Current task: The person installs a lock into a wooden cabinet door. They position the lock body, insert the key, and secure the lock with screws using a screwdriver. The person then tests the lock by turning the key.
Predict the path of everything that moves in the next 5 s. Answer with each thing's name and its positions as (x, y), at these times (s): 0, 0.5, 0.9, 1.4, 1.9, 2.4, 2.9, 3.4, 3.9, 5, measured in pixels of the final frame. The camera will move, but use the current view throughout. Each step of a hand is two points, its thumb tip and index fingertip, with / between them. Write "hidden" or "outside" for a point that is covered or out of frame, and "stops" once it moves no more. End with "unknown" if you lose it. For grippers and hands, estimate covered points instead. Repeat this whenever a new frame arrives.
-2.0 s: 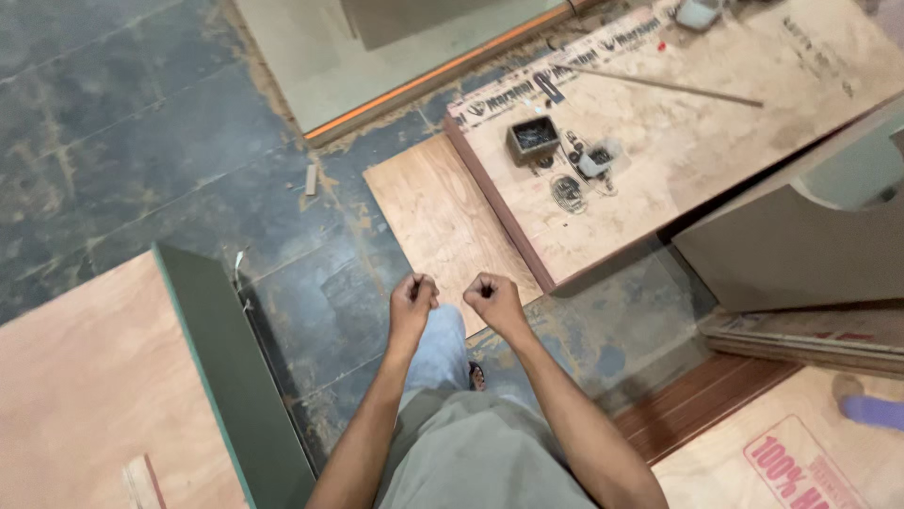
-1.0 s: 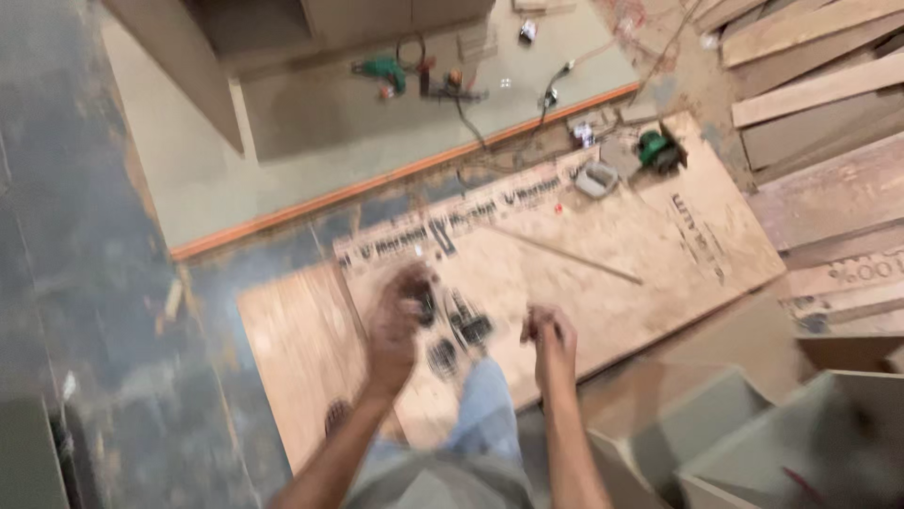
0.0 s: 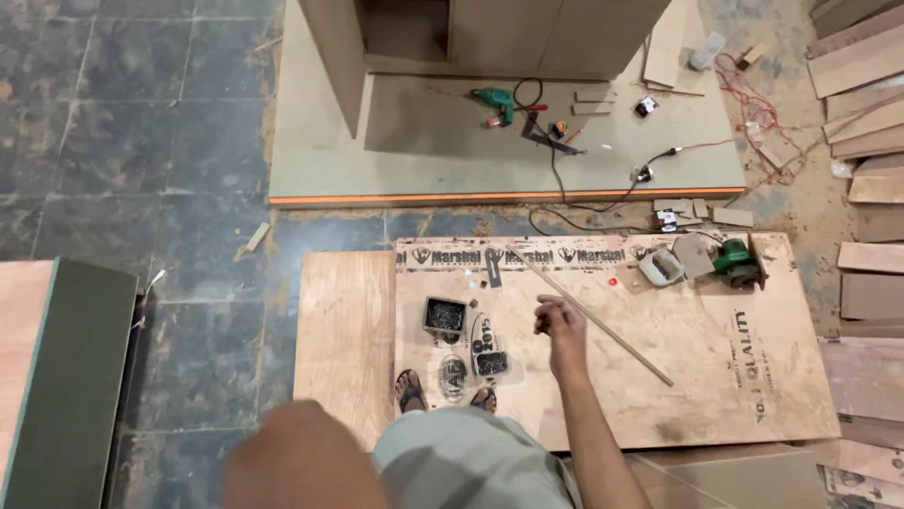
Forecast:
left hand: (625, 439)/(623, 437) (527, 361)/(527, 361) (513, 346)/(512, 347) (526, 361)/(525, 361) (557, 341)/(555, 340) (463, 216)/(469, 226) (454, 212)/(463, 222) (474, 172)/(488, 184) (458, 194)/(433, 206) (571, 132)/(562, 136)
right hand: (549, 306)/(540, 303) (525, 320)/(528, 327) (551, 299)/(550, 300) (563, 325)/(563, 326) (514, 278)/(512, 273) (489, 236)/(490, 238) (495, 219)/(494, 219) (480, 170)/(477, 164) (543, 215)/(568, 229) (603, 159)/(600, 167)

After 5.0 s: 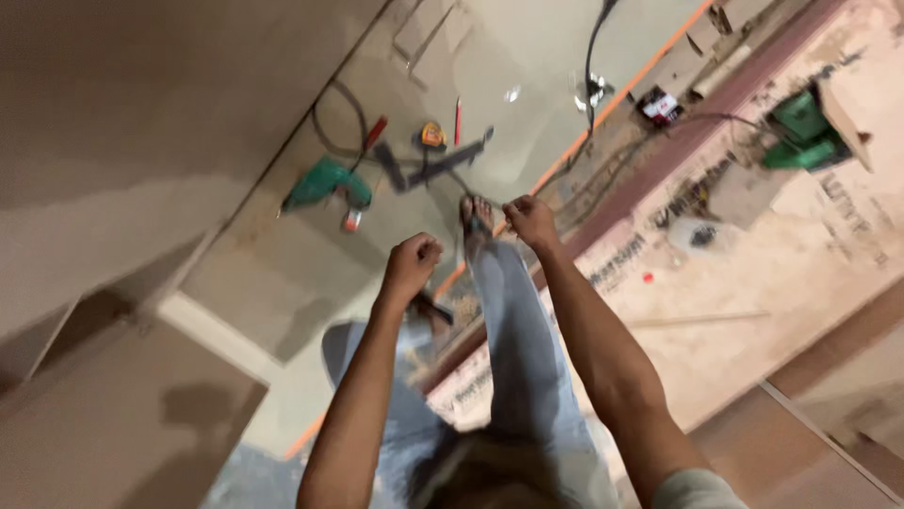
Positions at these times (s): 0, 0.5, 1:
metal lock body: (596, 91) (613, 87) (507, 119)
left hand: (437, 245)/(431, 255) (473, 157)/(476, 160) (473, 164)/(473, 162)
right hand: (505, 204)/(509, 210) (610, 94)/(632, 78) (516, 117)/(514, 115)

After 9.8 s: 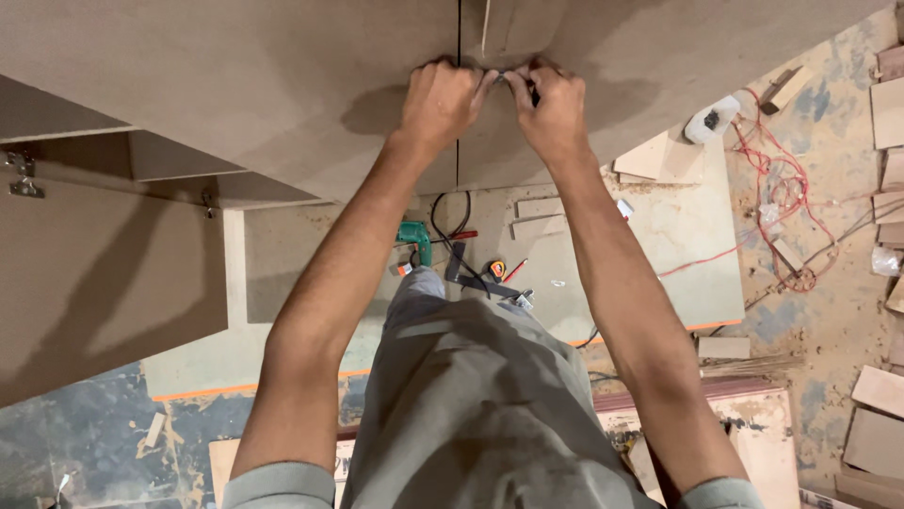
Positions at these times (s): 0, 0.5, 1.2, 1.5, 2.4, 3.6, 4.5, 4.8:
small keys on a ring: hidden hidden hidden hidden (519, 120) (510, 108) (507, 180) (506, 197)
blue lock collar ring: (501, 75) (497, 55) (495, 79) (498, 78) (501, 72) (477, 69) (447, 134) (447, 134)
left hand: (494, 75)/(474, 87) (490, 72)/(471, 88) (493, 82)/(472, 89) (492, 82)/(472, 92) (498, 76)/(472, 94) (480, 77)/(468, 86) (414, 162)/(418, 143) (446, 171)/(451, 163)
right hand: (510, 73)/(520, 78) (509, 69)/(515, 71) (517, 81)/(529, 84) (518, 82)/(530, 84) (517, 74)/(528, 83) (519, 61)/(531, 66) (560, 66)/(568, 78) (518, 199)/(509, 198)

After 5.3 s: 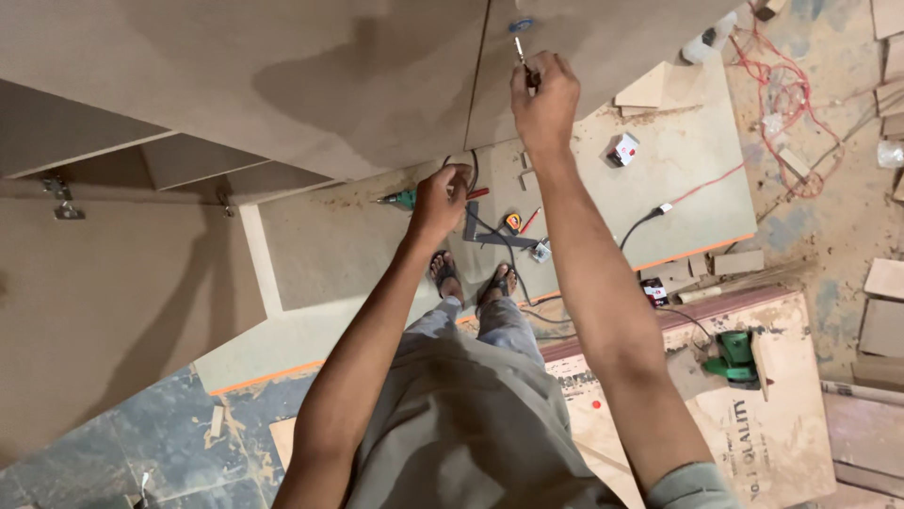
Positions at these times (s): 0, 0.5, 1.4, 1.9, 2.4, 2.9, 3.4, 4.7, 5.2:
small keys on a ring: (523, 59) (523, 59) (541, 64) (532, 68) (538, 94) (595, 121) stops
blue lock collar ring: (520, 25) (520, 25) (520, 25) (520, 25) (520, 25) (520, 25) (649, 71) (643, 110) (656, 101)
wooden cabinet door with lock hole: (593, 42) (593, 42) (612, 27) (618, 30) (621, 33) (631, 54) (712, 10) (708, 46) (722, 45)
left hand: (462, 178)/(467, 170) (454, 176)/(459, 168) (456, 179)/(461, 173) (456, 181)/(460, 175) (481, 139)/(477, 126) (532, 98)/(506, 65) (534, 118)/(502, 99) (533, 134)/(501, 122) (540, 127)/(515, 121)
right hand: (520, 69)/(529, 72) (524, 67)/(535, 57) (532, 51)/(546, 53) (543, 52)/(535, 69) (544, 95)/(548, 103) (570, 93)/(569, 96) (560, 106)/(560, 108) (564, 119)/(565, 124) (564, 117)/(567, 123)

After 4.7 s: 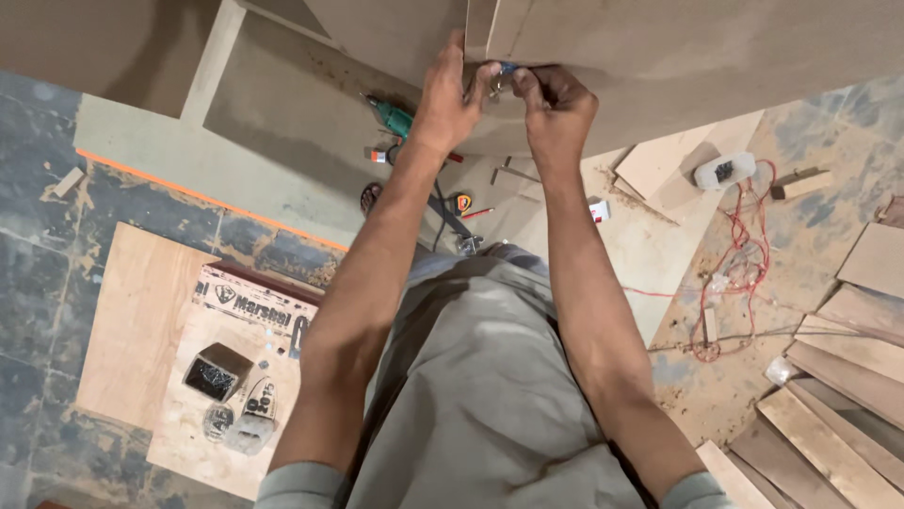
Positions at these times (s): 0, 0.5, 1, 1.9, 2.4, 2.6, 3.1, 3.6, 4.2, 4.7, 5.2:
blue lock collar ring: (507, 69) (513, 66) (515, 73) (522, 72) (535, 66) (535, 64) (531, 68) (530, 62) (529, 66) (532, 61) (524, 64)
wooden cabinet door with lock hole: (636, 59) (633, 62) (639, 50) (635, 68) (609, 83) (609, 83) (607, 74) (607, 68) (607, 75) (613, 74) (615, 72)
left hand: (493, 68)/(471, 34) (500, 63)/(480, 39) (502, 71)/(476, 38) (497, 68)/(491, 55) (506, 58)/(501, 42) (503, 57)/(499, 43) (504, 56)/(499, 42) (504, 54)/(501, 40) (502, 58)/(500, 41) (502, 56)/(501, 33) (500, 59)/(496, 40)
right hand: (523, 70)/(523, 76) (524, 68)/(527, 77) (525, 72)/(524, 77) (528, 81)/(532, 90) (546, 67)/(546, 75) (548, 67)/(544, 72) (536, 72)/(536, 64) (536, 74)/(535, 69) (539, 70)/(538, 73) (545, 70)/(547, 69) (536, 70)/(541, 71)

